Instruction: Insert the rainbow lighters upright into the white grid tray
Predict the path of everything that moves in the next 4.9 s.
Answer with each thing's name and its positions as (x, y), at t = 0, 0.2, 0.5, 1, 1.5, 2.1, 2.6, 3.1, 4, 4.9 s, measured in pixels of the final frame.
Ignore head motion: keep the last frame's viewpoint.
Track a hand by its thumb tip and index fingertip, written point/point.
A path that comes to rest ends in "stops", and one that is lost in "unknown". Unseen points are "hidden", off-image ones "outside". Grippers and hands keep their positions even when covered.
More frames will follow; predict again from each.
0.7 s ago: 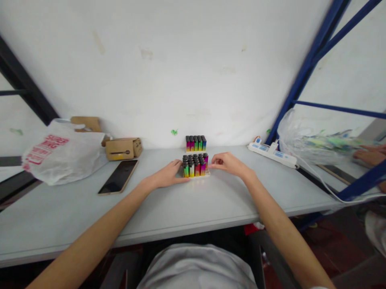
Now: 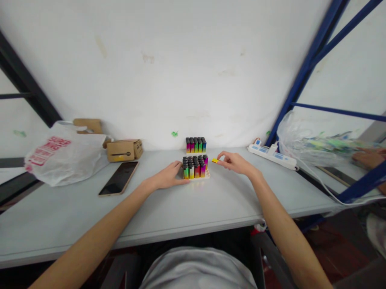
white grid tray of lighters: (195, 171) (195, 171) (195, 171) (195, 171) (195, 171) (195, 171) (195, 171) (196, 171) (197, 155) (197, 169)
single rainbow lighter: (217, 161) (218, 162) (216, 165) (214, 161) (211, 162) (211, 166) (208, 167) (207, 171) hidden hidden
left hand: (190, 181)/(187, 169) (190, 181)/(186, 169) (191, 181)/(187, 169) (190, 181)/(187, 169) (190, 181)/(187, 169) (190, 181)/(187, 169) (190, 182)/(187, 168) (190, 182)/(187, 169) (196, 164)/(186, 156) unknown
right hand: (217, 163)/(218, 163) (213, 160)/(216, 162) (211, 157)/(212, 163) (211, 158)/(214, 164) (205, 162)/(208, 165) (206, 160)/(207, 162) (206, 162)/(206, 165) (204, 169)/(208, 171) unknown

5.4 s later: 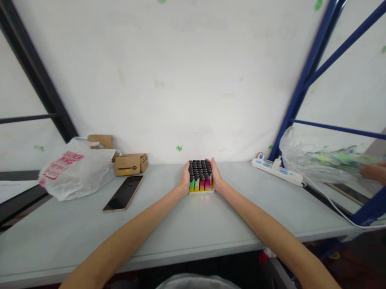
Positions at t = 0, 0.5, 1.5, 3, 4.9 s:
gold-edged smartphone: (124, 193) (124, 193) (124, 193) (124, 193) (97, 212)
left hand: (191, 160)/(200, 164) (186, 163)/(189, 166) (179, 165)/(178, 173) (205, 185)/(194, 163) (89, 228)/(93, 199)
right hand: (212, 155)/(200, 162) (216, 157)/(208, 162) (185, 166)/(190, 164) (208, 156)/(197, 165) (216, 171)/(215, 166)

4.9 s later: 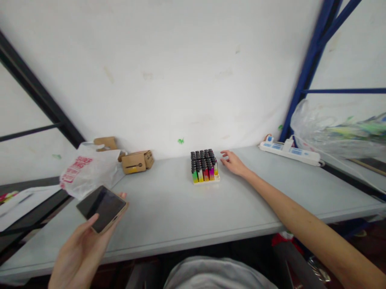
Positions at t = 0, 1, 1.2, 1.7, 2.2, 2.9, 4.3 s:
gold-edged smartphone: (103, 209) (109, 212) (112, 216) (112, 219) (109, 224) (106, 226) (124, 188)
left hand: (101, 223)/(103, 197) (104, 226)/(110, 194) (112, 231)/(114, 194) (116, 235)/(117, 197) (114, 245)/(113, 199) (114, 249)/(109, 200) (114, 185)/(111, 183)
right hand: (222, 159)/(220, 154) (221, 163)/(218, 157) (221, 163)/(219, 158) (221, 164)/(218, 159) (221, 164)/(218, 160) (221, 164)/(218, 162) (221, 158)/(218, 156)

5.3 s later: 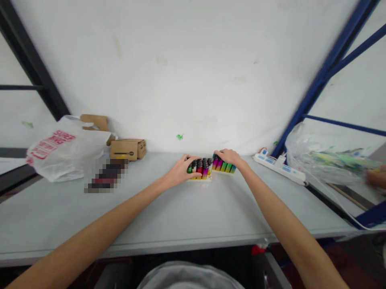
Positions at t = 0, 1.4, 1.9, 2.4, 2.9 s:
white grid tray of lighters: (200, 170) (190, 151) stops
white grid tray: (224, 169) (220, 177) (222, 174) stops
left hand: (200, 174)/(200, 159) (201, 167)/(204, 159) (215, 187)/(211, 160) (221, 193)/(214, 162) (222, 190)/(213, 162)
right hand: (214, 152)/(218, 158) (209, 166)/(216, 156) (214, 155)/(222, 160) (214, 156)/(220, 158) (215, 154)/(212, 151)

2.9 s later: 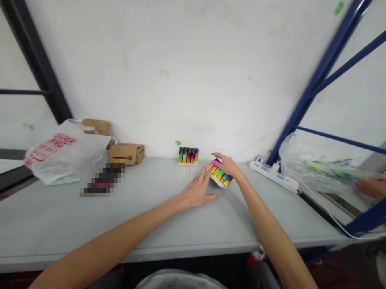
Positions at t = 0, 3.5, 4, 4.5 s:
white grid tray: (219, 178) (208, 179) stops
bunch of rainbow lighters: (221, 173) (218, 180) stops
right hand: (212, 161)/(210, 157) (213, 164)/(210, 170) stops

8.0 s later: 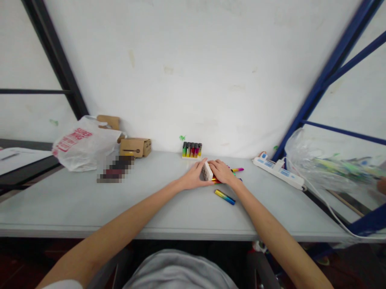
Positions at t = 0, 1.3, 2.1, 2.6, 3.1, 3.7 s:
white grid tray: (207, 171) (207, 171) (207, 172) (196, 167) (178, 164) (170, 157)
bunch of rainbow lighters: (224, 177) (234, 176) stops
left hand: (214, 185)/(207, 159) (213, 184)/(207, 158) (213, 185)/(207, 158) (203, 180)/(201, 155) (180, 171)/(175, 161) (174, 162)/(169, 160)
right hand: (209, 168)/(206, 168) (208, 171)/(206, 170) (209, 171)/(206, 169) (209, 170)/(208, 169) (209, 168)/(206, 167) (185, 154)/(186, 145)

